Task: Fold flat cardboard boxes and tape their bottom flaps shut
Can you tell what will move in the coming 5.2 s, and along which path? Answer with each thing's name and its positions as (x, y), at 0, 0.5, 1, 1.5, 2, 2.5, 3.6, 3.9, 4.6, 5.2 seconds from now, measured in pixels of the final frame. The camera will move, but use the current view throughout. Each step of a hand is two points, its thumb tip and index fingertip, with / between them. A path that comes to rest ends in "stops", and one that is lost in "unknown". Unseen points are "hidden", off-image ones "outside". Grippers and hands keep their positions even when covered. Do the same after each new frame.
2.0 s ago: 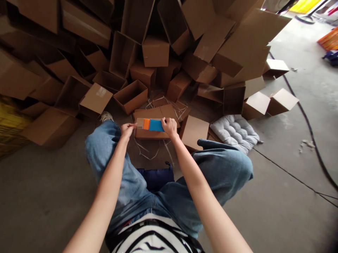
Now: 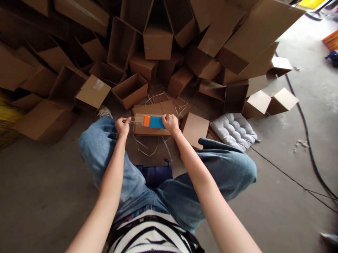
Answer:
blue and orange tape dispenser: (154, 122) (166, 120) (160, 124) stops
left hand: (129, 117)/(128, 120) (124, 114)/(123, 117) (125, 121)/(124, 124) (135, 125)/(126, 124) (135, 124)/(127, 124) (136, 124)/(130, 124) (136, 124)/(126, 122) (137, 124)/(119, 120) (136, 124)/(136, 123) (136, 124)/(135, 123)
right hand: (165, 115)/(163, 121) (175, 113)/(174, 121) (168, 117)/(169, 121) stops

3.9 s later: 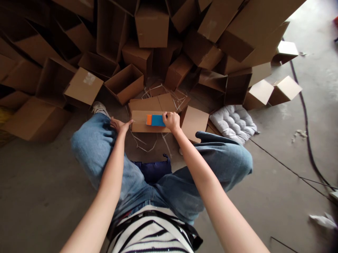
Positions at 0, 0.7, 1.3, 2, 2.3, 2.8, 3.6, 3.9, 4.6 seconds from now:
blue and orange tape dispenser: (156, 120) (156, 120) (156, 120) (157, 120) (156, 122) (156, 122) (157, 121) (160, 119) (185, 120)
left hand: (133, 121)/(114, 117) (132, 121)/(132, 119) (132, 121)/(131, 119) (132, 121)/(134, 123) unknown
right hand: (166, 113)/(165, 117) (165, 112)/(165, 118) (166, 112)/(166, 118) (166, 112)/(166, 118) (166, 113)/(165, 119) (164, 115)/(165, 121) (162, 112)/(165, 119) (164, 110)/(169, 116) (188, 111)/(194, 119)

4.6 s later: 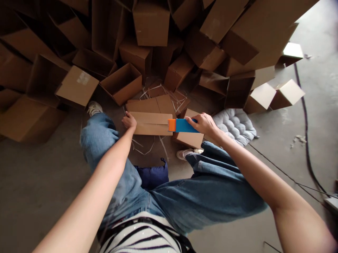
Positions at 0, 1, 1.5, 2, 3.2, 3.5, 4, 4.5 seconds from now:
blue and orange tape dispenser: (183, 126) (198, 122) (201, 122) hidden (202, 122) (196, 122) (182, 124) (177, 126)
right hand: (186, 117)/(193, 125) (201, 113)/(206, 120) (202, 114)/(208, 121) unknown

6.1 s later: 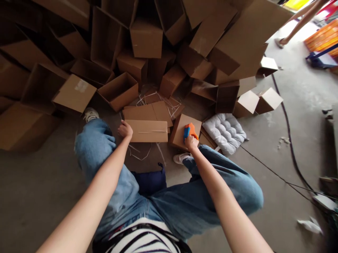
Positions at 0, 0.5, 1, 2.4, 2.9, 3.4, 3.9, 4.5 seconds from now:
narrow brown cardboard box: (147, 131) (146, 133) (146, 139) stops
right hand: (187, 139)/(188, 139) (154, 133)/(164, 130) (153, 139)/(164, 135) (167, 134)/(165, 130) (167, 133)/(166, 130) (157, 139)/(165, 132) (154, 140)/(166, 132) (154, 139)/(165, 134)

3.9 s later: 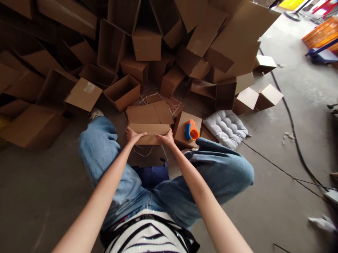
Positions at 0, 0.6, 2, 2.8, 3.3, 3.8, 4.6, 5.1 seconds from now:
right hand: (156, 135)/(168, 128) (156, 135)/(167, 130) (167, 133)/(165, 131) (168, 132)/(166, 131) (168, 128)/(165, 129) (168, 128)/(165, 128) (153, 131)/(170, 125) (154, 132)/(169, 125)

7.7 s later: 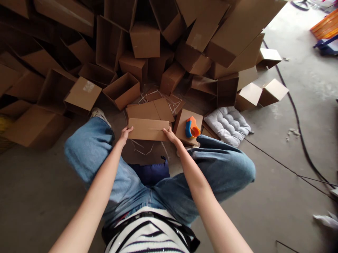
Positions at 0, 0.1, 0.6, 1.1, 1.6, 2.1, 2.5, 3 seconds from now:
right hand: (162, 128)/(164, 125) (163, 128)/(164, 125) (165, 127)/(167, 124) (167, 125)/(167, 122) (167, 124)/(167, 120) stops

